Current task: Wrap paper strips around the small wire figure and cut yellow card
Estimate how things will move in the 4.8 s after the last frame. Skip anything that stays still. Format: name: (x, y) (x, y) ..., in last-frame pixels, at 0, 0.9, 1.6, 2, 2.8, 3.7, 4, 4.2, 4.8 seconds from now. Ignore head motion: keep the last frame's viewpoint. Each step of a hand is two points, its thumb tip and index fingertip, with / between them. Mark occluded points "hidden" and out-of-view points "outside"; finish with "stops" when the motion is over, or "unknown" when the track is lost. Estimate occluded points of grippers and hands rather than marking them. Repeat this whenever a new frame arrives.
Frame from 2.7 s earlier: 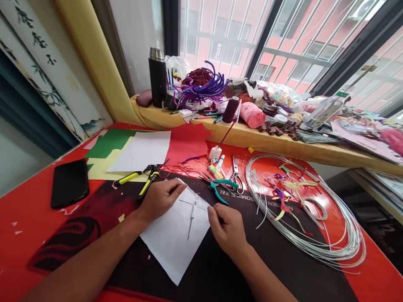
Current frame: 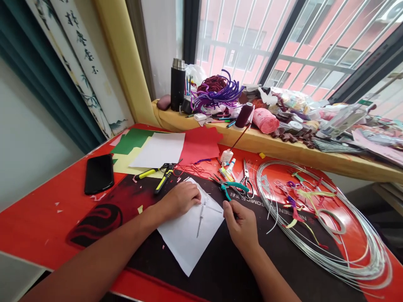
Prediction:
small wire figure: (201, 214) (201, 214) (201, 214) (201, 214) (201, 214) (201, 214) (202, 210) (197, 199) (187, 175)
white rectangular paper sheet: (160, 150) (162, 148) (186, 136) (190, 149) (187, 152) stops
yellow card with notched edges: (126, 162) (126, 162) (126, 162) (126, 162) (146, 157) (144, 143) (121, 119) (111, 108) (129, 134)
left hand: (200, 200)/(198, 202) (168, 165)/(171, 165) (168, 157)/(176, 156) (169, 156)/(176, 156) (142, 151)/(138, 147) (137, 132)/(132, 131) (103, 116)/(97, 110) (94, 113)/(86, 107) (115, 136)/(110, 134)
right hand: (225, 202)/(229, 221) (223, 203)/(228, 221) (219, 204)/(224, 221) (217, 204)/(223, 221) (215, 205)/(219, 221) (212, 207)/(211, 208) (212, 205)/(211, 206) (207, 195)/(206, 196) (195, 169)/(194, 170)

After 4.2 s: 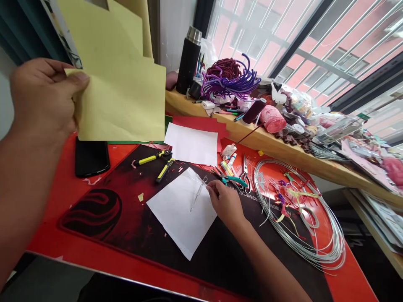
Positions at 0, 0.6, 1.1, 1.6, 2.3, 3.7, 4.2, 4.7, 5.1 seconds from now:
small wire figure: (199, 191) (188, 164) hidden hidden hidden hidden hidden hidden (189, 163)
yellow card with notched edges: (117, 80) (134, 114) (160, 134) (225, 184) (215, 193) (207, 203) (208, 202) (208, 202) (137, 130)
left hand: (91, 82)/(78, 72) (115, 114)/(108, 111) (146, 127)/(140, 126) (199, 165)/(188, 160) unknown
right hand: (209, 188)/(207, 189) (197, 160)/(196, 161) (200, 172)/(196, 175) (228, 190)/(226, 200) (221, 195)/(218, 201) (223, 193)/(229, 205) (225, 192)/(228, 204) (231, 192)/(226, 200) (225, 194)/(217, 198)

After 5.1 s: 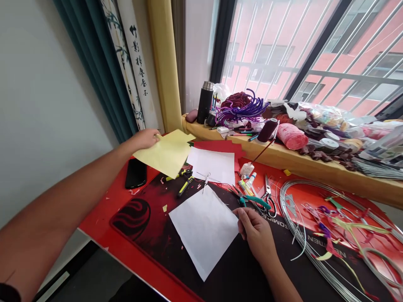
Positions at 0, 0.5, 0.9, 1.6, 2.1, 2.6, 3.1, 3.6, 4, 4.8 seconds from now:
yellow card with notched edges: (166, 152) (171, 146) (175, 150) (170, 151) stops
black smartphone: (136, 173) (136, 173) (136, 173) (136, 173) (126, 180) (130, 174) (132, 173) (130, 177) stops
left hand: (164, 142)/(162, 141) (169, 135)/(171, 136) (170, 145)/(170, 145) (151, 170)/(146, 173) (129, 170)/(120, 165) (138, 179)/(129, 171) (140, 173)/(129, 166) (117, 173)/(122, 174) (111, 172)/(116, 168) (108, 173)/(105, 167)
right hand: (238, 208)/(233, 216) (235, 208)/(232, 218) (236, 211)/(233, 219) (233, 210)/(231, 217) (225, 218)/(222, 223) (218, 224)/(216, 230) (212, 231)/(209, 236) (212, 229)/(211, 234) (219, 227)/(217, 228) (217, 227)/(216, 230)

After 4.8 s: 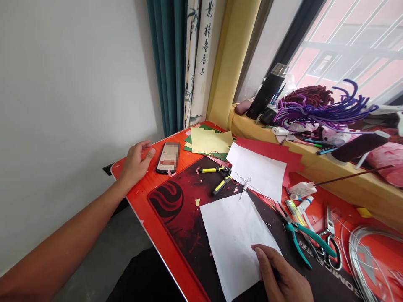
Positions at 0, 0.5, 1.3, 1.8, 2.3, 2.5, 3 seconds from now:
left hand: (153, 149)/(151, 143) (174, 167)/(155, 148) (171, 167)/(154, 148) (186, 154)/(187, 143) (195, 150)/(196, 150) (197, 143)/(196, 145) (196, 142)/(199, 134)
right hand: (258, 253)/(251, 251) (253, 254)/(247, 252) (250, 254)/(245, 253) (252, 252)/(244, 253) (251, 252)/(242, 255) (251, 251)/(242, 255) (261, 253)/(249, 253)

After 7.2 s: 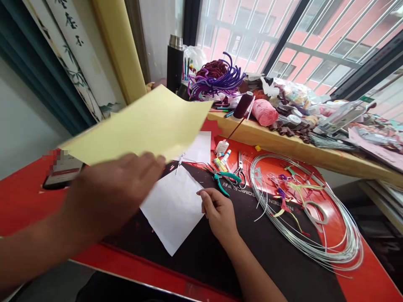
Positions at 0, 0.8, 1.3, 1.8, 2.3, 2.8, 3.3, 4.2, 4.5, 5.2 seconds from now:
full rectangular yellow card: (145, 128) (174, 173) (177, 173) (178, 180) (184, 184) (188, 183) (189, 178) stops
left hand: (149, 185)/(169, 171) (181, 196)/(187, 197) (184, 206)/(192, 205) (164, 212)/(172, 220) (180, 221)/(184, 222) (178, 215)/(191, 213) (185, 218)/(183, 216) (182, 217)/(178, 219) (182, 215)/(178, 218) (186, 214)/(179, 218)
right hand: (203, 191)/(197, 196) (200, 197)/(196, 187) (202, 199)/(194, 200) (209, 193)/(203, 188) (217, 188)/(219, 181) (223, 181)/(224, 184) (199, 202)/(198, 203) (207, 224)/(206, 223) (208, 221)/(207, 225) (208, 220)/(209, 227)

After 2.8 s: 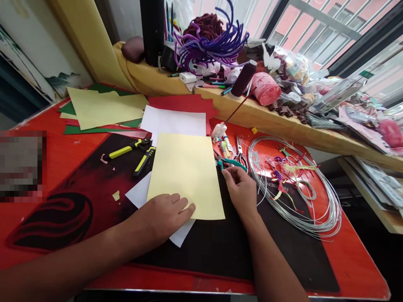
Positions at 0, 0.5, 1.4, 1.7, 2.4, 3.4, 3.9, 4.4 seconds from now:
left hand: (177, 211)/(191, 207) (186, 214)/(183, 212) (183, 214)/(179, 217) (183, 212)/(178, 216) (187, 210)/(179, 215) (192, 211)/(185, 215) (199, 216)/(192, 218) (198, 212)/(193, 216)
right hand: (224, 171)/(224, 174) (201, 196)/(199, 197) (210, 217)/(209, 217) (211, 215)/(210, 219) stops

